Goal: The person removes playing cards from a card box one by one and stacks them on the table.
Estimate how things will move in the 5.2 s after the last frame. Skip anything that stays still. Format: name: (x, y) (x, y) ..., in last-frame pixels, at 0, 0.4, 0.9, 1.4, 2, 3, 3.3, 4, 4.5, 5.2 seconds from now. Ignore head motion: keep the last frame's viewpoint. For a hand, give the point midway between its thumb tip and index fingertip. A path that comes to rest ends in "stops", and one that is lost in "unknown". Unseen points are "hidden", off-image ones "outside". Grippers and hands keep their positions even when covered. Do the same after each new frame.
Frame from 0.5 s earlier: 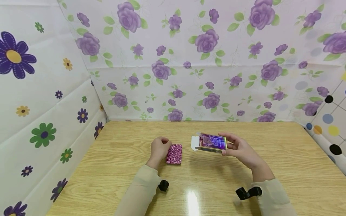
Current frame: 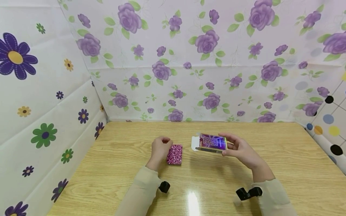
left hand: (170, 139) (172, 138) (174, 137) (176, 136) (178, 136) (183, 136) (185, 136) (189, 136) (190, 138) (193, 141)

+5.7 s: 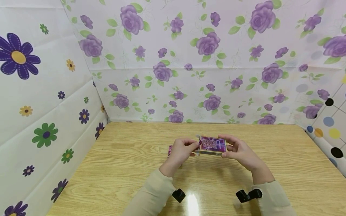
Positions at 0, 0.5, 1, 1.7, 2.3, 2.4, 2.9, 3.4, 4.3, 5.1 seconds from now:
pink patterned playing card: hidden hidden hidden (198, 144) (196, 143) (196, 143) (195, 142) (194, 142) (191, 141) (188, 140)
left hand: (196, 142) (198, 144) (197, 144) (194, 143) (191, 141) (190, 141) (188, 139) (185, 139) (180, 137) (175, 135)

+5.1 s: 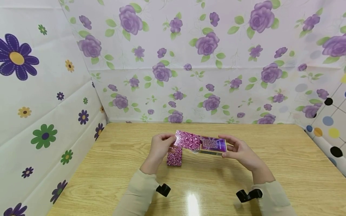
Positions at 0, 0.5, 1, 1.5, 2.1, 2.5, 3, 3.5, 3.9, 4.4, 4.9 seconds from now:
pink patterned playing card: (188, 140) (185, 141) (182, 141) (179, 142) (177, 141) (176, 142) (175, 144) (174, 146) (174, 147) (174, 150) (174, 152)
left hand: (174, 136) (172, 136) (169, 135) (168, 135) (167, 134) (165, 134) (165, 135) (166, 135) (167, 135) (168, 137) (170, 140)

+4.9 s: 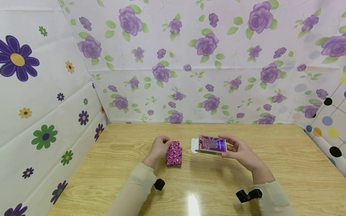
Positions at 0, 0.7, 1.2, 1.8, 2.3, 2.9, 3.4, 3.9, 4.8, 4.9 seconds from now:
pink patterned playing card: (174, 152) (175, 154) (176, 155) (176, 156) (175, 156) (178, 159) stops
left hand: (170, 140) (173, 142) (174, 143) (174, 144) (174, 144) (174, 144) (173, 141) (174, 140) (177, 138) (178, 138)

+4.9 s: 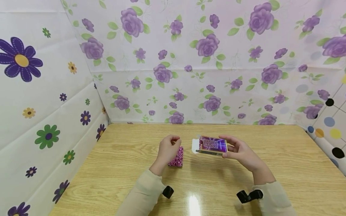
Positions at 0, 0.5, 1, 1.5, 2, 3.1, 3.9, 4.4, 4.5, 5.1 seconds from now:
left hand: (179, 138) (180, 138) (182, 137) (185, 137) (189, 138) (192, 142) (196, 143) stops

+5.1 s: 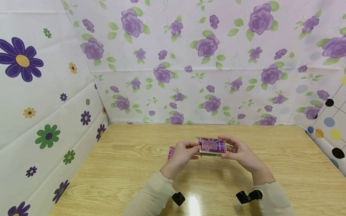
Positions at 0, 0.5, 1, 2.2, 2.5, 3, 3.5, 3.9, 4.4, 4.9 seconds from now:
pink patterned playing card: hidden (198, 144) (197, 144) (195, 144) (195, 144) (194, 144) (193, 144) (192, 143) (191, 142) (187, 142)
left hand: (197, 145) (196, 145) (193, 144) (189, 142) (187, 142) (186, 142) (184, 141) (183, 141) (179, 139) (175, 138)

